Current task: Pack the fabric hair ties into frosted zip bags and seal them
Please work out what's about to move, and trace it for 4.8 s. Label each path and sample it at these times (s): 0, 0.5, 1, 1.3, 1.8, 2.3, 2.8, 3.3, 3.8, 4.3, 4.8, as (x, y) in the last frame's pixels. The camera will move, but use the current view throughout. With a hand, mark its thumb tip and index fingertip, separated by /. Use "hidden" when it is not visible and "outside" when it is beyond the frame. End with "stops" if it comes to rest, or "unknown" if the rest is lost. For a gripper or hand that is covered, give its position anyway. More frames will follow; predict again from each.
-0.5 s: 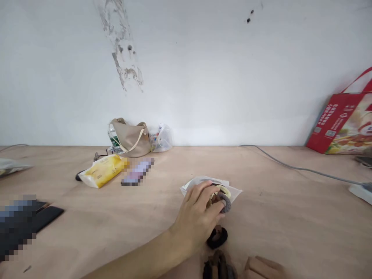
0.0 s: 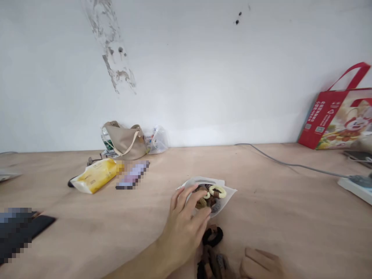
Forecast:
frosted zip bag: (210, 195) (210, 195) (210, 195) (210, 195) (210, 195) (195, 197) (203, 188) (213, 193) (202, 198) (205, 199) (184, 224)
olive fabric hair tie: (202, 204) (194, 207) (194, 207) (194, 207) (194, 207) (194, 207) hidden hidden hidden hidden hidden
black fabric hair tie: (212, 236) (212, 236) (212, 236) (210, 237) (207, 218) (209, 217) hidden hidden hidden hidden hidden
black fabric hair tie: (202, 270) (202, 270) (202, 270) (202, 270) (202, 270) (211, 260) (204, 199) hidden hidden hidden hidden
dark brown fabric hair tie: (209, 260) (208, 260) (211, 256) (209, 203) (200, 201) hidden hidden hidden hidden hidden hidden
grey fabric hair tie: (221, 265) (224, 252) (211, 201) hidden hidden hidden hidden hidden hidden hidden hidden
left hand: (205, 212)/(212, 214) (208, 262)/(209, 271) (210, 257)/(206, 257) (203, 199)/(201, 205) (206, 231)/(203, 234) (215, 247)/(209, 246) (198, 193)/(203, 193) (195, 172)/(187, 189) (181, 184)/(180, 175) (189, 196)/(184, 202) (179, 224)/(179, 203)

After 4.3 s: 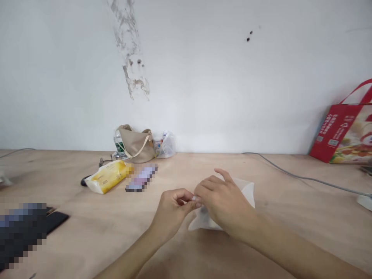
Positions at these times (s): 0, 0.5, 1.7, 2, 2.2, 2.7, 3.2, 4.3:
frosted zip bag: (227, 204) (209, 225) (226, 252) (223, 235) (230, 222) (211, 216) (230, 205) (228, 207)
left hand: (203, 201)/(197, 206) (193, 229)/(191, 208) (221, 249)/(217, 214) (219, 229)/(213, 204) (210, 214)/(208, 197) (246, 243)/(245, 243) (199, 220)/(202, 225) (199, 206)/(204, 213)

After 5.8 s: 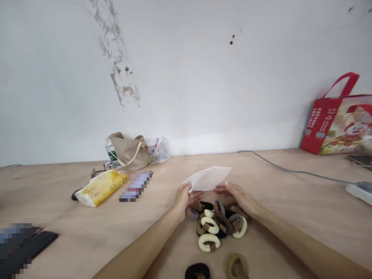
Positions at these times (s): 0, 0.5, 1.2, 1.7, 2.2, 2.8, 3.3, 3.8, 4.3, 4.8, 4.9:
frosted zip bag: (207, 180) (221, 189) (213, 199) (206, 196) (216, 205) (216, 207) (215, 206) (219, 209) stops
left hand: (194, 182)/(196, 182) (203, 193)/(205, 194) (195, 199)/(190, 212) (191, 202)/(187, 195) (202, 205)/(200, 198) (201, 204)/(195, 207) (201, 200)/(199, 203) (200, 204)/(203, 203) (200, 211)/(201, 197) (205, 222)/(212, 207) (207, 224)/(215, 210)
right hand: (224, 180)/(215, 189) (224, 199)/(210, 207) (237, 200)/(240, 200) (233, 198)/(232, 203) (233, 197)/(231, 206) (227, 202)/(224, 207) (226, 200)/(221, 203) (257, 247)/(247, 230) (255, 241)/(245, 227) (269, 239)/(260, 231) (269, 237)/(263, 231)

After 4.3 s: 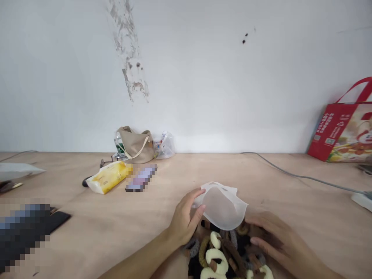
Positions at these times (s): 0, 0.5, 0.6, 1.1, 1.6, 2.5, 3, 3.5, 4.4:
khaki brown fabric hair tie: hidden (268, 232) (267, 231) (234, 215) (223, 204) stops
dark brown fabric hair tie: (233, 257) (233, 257) (233, 257) (233, 257) (230, 256) (226, 208) (226, 208) (226, 208) hidden
grey fabric hair tie: (232, 237) (232, 237) (232, 237) (232, 237) (232, 237) (230, 235) (229, 234) (226, 232) (229, 214)
left hand: (202, 205)/(204, 192) (207, 216)/(214, 202) (208, 217)/(217, 205) (207, 215)/(217, 202) (202, 215)/(217, 201) (211, 215)/(220, 203) stops
right hand: (254, 238)/(245, 225) (268, 238)/(260, 230) (268, 236)/(262, 230) (255, 241)/(238, 233) (239, 269)/(231, 254) (235, 255)/(225, 246) (234, 250)/(224, 251) (236, 245)/(227, 249) (239, 233)/(225, 224)

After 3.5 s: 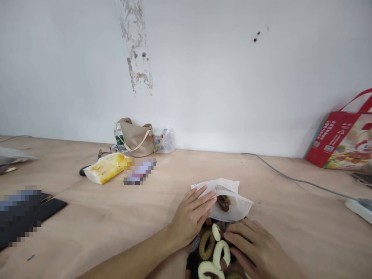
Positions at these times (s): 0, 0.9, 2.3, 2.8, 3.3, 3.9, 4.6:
grey fabric hair tie: (224, 229) (229, 212) hidden hidden hidden hidden hidden
cream fabric hair tie: (221, 255) (221, 255) (231, 230) (229, 223) (223, 231) stops
right hand: (234, 241)/(225, 244) (238, 230)/(224, 221) (239, 236)/(227, 233) (237, 230)/(227, 224) (224, 273)/(224, 266) outside outside

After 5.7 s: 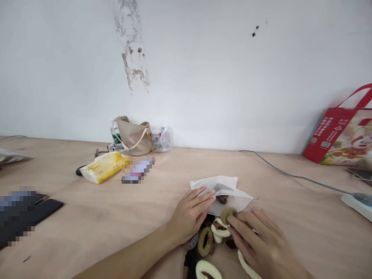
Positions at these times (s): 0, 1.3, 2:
cream fabric hair tie: (220, 228) (222, 226) (218, 207)
olive fabric hair tie: (229, 215) (220, 202) hidden
cream fabric hair tie: (248, 264) (227, 208) (227, 208)
right hand: (234, 231)/(227, 224) (233, 236)/(219, 239) (222, 242)/(220, 247)

